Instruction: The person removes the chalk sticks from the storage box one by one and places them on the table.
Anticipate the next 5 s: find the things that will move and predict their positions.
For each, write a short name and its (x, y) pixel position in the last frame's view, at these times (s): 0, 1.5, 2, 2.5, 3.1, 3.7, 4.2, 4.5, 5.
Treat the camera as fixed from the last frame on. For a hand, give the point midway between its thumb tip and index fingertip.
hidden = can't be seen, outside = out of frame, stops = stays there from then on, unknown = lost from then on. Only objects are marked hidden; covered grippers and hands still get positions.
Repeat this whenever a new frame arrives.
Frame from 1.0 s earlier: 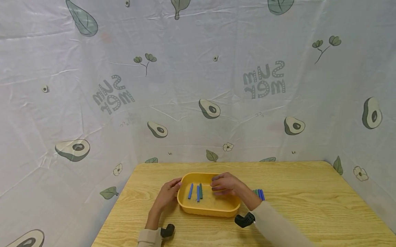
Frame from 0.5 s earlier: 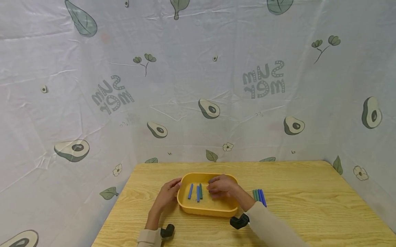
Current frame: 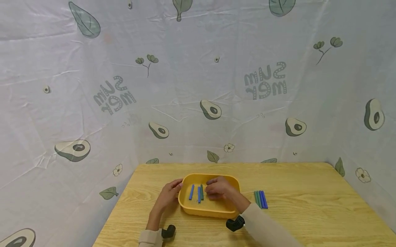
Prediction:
teal green chalk stick: (202, 193) (202, 193) (204, 192) (205, 190) (208, 189) (212, 187) (216, 186) (219, 185) (224, 182)
right hand: (210, 187) (205, 190) (206, 189) (207, 188) (210, 187) (215, 186) (219, 184) (221, 183) (228, 180)

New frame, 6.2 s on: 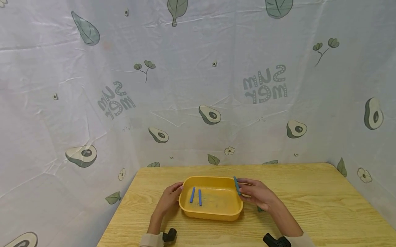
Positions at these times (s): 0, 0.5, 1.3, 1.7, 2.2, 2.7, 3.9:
teal green chalk stick: (237, 186) (241, 187) (254, 189) (259, 190) (267, 193) (269, 197) (269, 202)
right hand: (241, 183) (245, 184) (259, 187) (263, 187) (272, 192) (273, 195) (270, 194)

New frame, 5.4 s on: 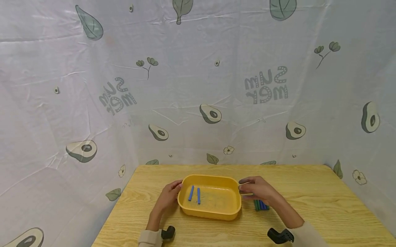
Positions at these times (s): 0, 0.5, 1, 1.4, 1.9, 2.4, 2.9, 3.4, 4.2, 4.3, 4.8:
right hand: (243, 185) (239, 184) (233, 183) (229, 183) (223, 183) (219, 186) (215, 188) (209, 190) (204, 191) (202, 192) (203, 195)

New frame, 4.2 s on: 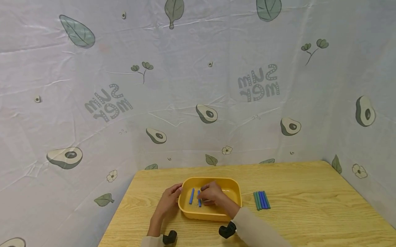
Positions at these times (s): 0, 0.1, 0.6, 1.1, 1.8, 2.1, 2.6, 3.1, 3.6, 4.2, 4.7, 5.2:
light blue chalk stick: (199, 198) (200, 198) (199, 198) (200, 198) (202, 196) (203, 195) (204, 190) (209, 189) (214, 188) (220, 188) (226, 187) (233, 186)
right hand: (203, 193) (202, 194) (202, 197) (202, 196) (205, 193) (206, 192) (208, 188) (212, 186) (217, 185) (223, 185) (229, 184) (237, 183)

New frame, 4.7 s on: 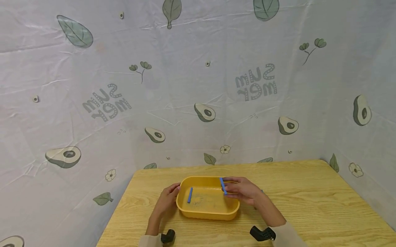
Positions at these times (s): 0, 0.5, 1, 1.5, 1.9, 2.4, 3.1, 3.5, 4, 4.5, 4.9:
light blue chalk stick: (223, 186) (230, 185) (233, 186) (242, 187) (251, 190) (259, 191) (267, 195) (267, 196) stops
right hand: (227, 183) (234, 182) (237, 182) (245, 183) (255, 186) (263, 188) (272, 192) (272, 193) (271, 194) (271, 193) (271, 191)

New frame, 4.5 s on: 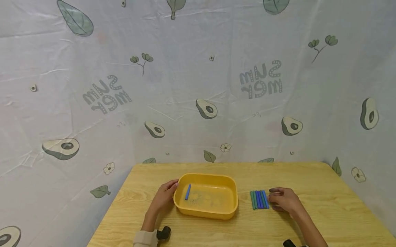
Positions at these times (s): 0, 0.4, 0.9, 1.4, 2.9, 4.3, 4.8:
right hand: (271, 194) (271, 192) (267, 186) (253, 181) (228, 179) (214, 182) (209, 183)

